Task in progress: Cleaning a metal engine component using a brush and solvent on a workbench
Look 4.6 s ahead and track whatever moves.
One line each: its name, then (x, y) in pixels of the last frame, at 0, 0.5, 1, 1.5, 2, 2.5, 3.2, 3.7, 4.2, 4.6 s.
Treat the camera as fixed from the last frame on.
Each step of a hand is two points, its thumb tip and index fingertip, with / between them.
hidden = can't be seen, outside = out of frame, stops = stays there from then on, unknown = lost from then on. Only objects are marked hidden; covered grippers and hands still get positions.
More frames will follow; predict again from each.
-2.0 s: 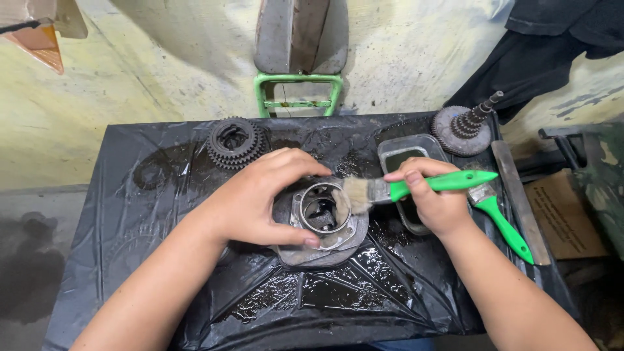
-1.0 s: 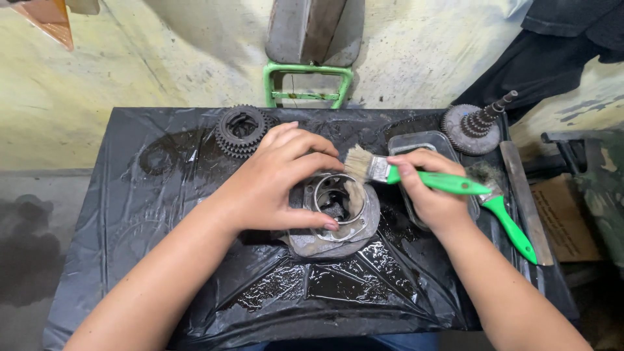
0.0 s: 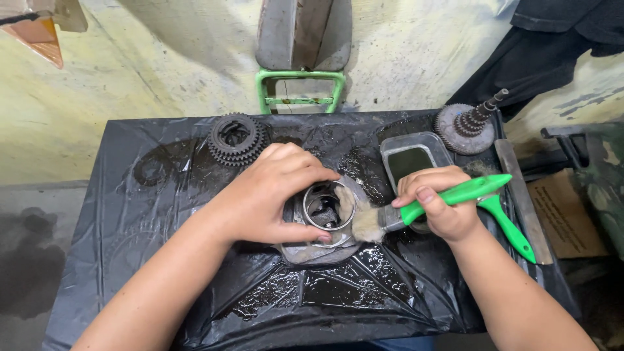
green-handled paintbrush with pale bristles: (429, 204) (414, 215) (426, 184) (417, 192) (436, 201) (422, 198) (401, 183) (430, 196) (430, 213) (420, 202)
left hand: (329, 243)/(339, 181) (332, 243)/(335, 177) (322, 214)/(331, 163) (296, 151)/(299, 128) (300, 153)/(314, 148) (309, 176)/(315, 166) (301, 156)/(310, 150) (304, 157)/(310, 155) (303, 160)/(309, 158) (303, 163)/(310, 161)
right hand: (417, 191)/(399, 207) (402, 210)/(387, 222) (412, 166)/(395, 174) (441, 198)/(388, 190) (474, 194)/(402, 209) (440, 176)/(399, 205) (404, 179)/(374, 171) (428, 179)/(399, 195) (420, 196)/(399, 225) (416, 182)/(396, 210)

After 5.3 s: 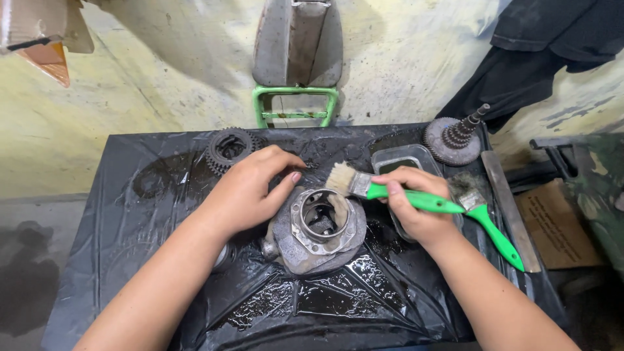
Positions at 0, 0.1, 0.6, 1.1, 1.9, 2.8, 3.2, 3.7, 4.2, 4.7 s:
green-handled paintbrush with pale bristles: (394, 193) (383, 194) (379, 197) (393, 192) (396, 193) (385, 193) (389, 191) (382, 193) (394, 185) (397, 184)
right hand: (390, 180)/(375, 181) (376, 189)/(366, 182) (377, 193)/(363, 186) (407, 185)/(382, 176) (407, 184)/(384, 180) (388, 189)/(370, 181) (397, 186)/(376, 178) (383, 189)/(368, 179) (404, 179)/(382, 169) (412, 179)/(386, 170)

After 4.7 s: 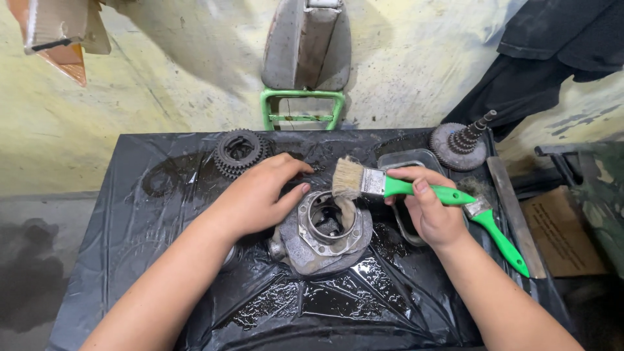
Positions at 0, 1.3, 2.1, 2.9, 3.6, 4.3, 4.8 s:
right hand: (417, 182)/(392, 173) (420, 185)/(379, 176) (441, 175)/(394, 171) (425, 183)/(395, 179) (402, 192)/(395, 181) (408, 199)/(394, 188) (412, 186)/(398, 186)

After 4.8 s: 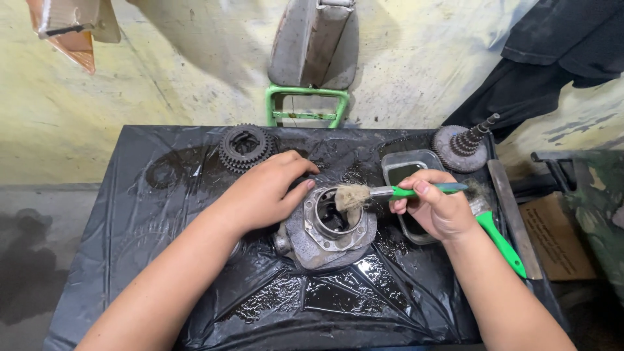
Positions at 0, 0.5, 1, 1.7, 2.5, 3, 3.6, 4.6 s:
green-handled paintbrush with pale bristles: (401, 192) (402, 191) (410, 186) (410, 187) (399, 180) (395, 191) (407, 174) (396, 187)
right hand: (416, 185)/(403, 185) (418, 183)/(402, 181) (425, 173)/(410, 175) (419, 175)/(407, 178) (416, 180)/(397, 164) (414, 181)/(400, 178) (420, 164)/(405, 165) (409, 196)/(398, 182)

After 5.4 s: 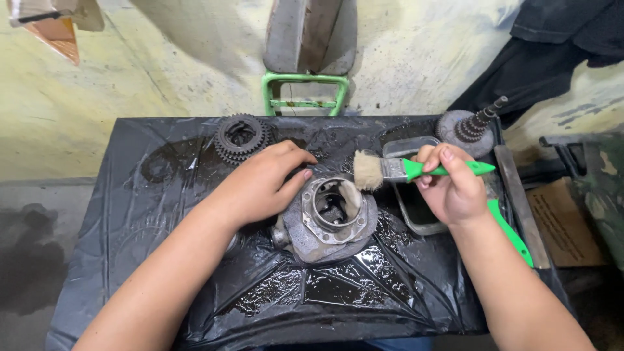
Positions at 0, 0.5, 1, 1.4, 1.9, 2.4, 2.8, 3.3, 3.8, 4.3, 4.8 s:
green-handled paintbrush with pale bristles: (422, 170) (421, 164) (424, 170) (428, 173) (429, 183) (431, 190) (428, 185) (435, 193) (439, 196) (436, 188) (433, 188)
right hand: (445, 153)/(429, 172) (436, 163)/(424, 164) (440, 156)/(418, 165) (431, 155)/(414, 169) (432, 170)/(418, 182) (437, 171)/(422, 189) (434, 170)/(417, 184) (434, 177)/(418, 192) (440, 179)/(422, 197) (441, 168)/(421, 187) (437, 170)/(419, 187)

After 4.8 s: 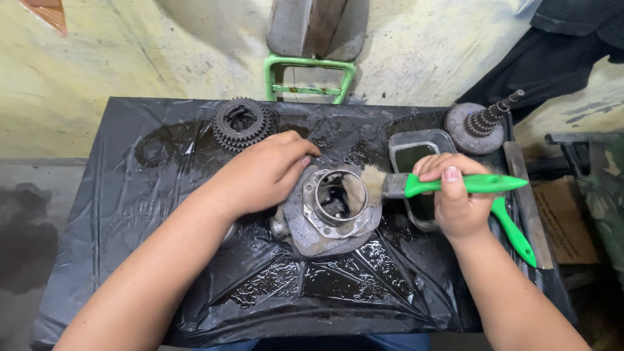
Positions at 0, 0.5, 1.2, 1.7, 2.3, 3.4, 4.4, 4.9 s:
green-handled paintbrush with pale bristles: (442, 184) (444, 185) (435, 196) (434, 200) (443, 201) (449, 203) (448, 197) (454, 170)
right hand: (448, 165)/(426, 182) (449, 164)/(427, 184) (442, 172)/(422, 197) (440, 178)/(420, 201) (441, 182)/(419, 202) (447, 184)/(425, 197) (451, 181)/(428, 196) (466, 151)/(447, 166)

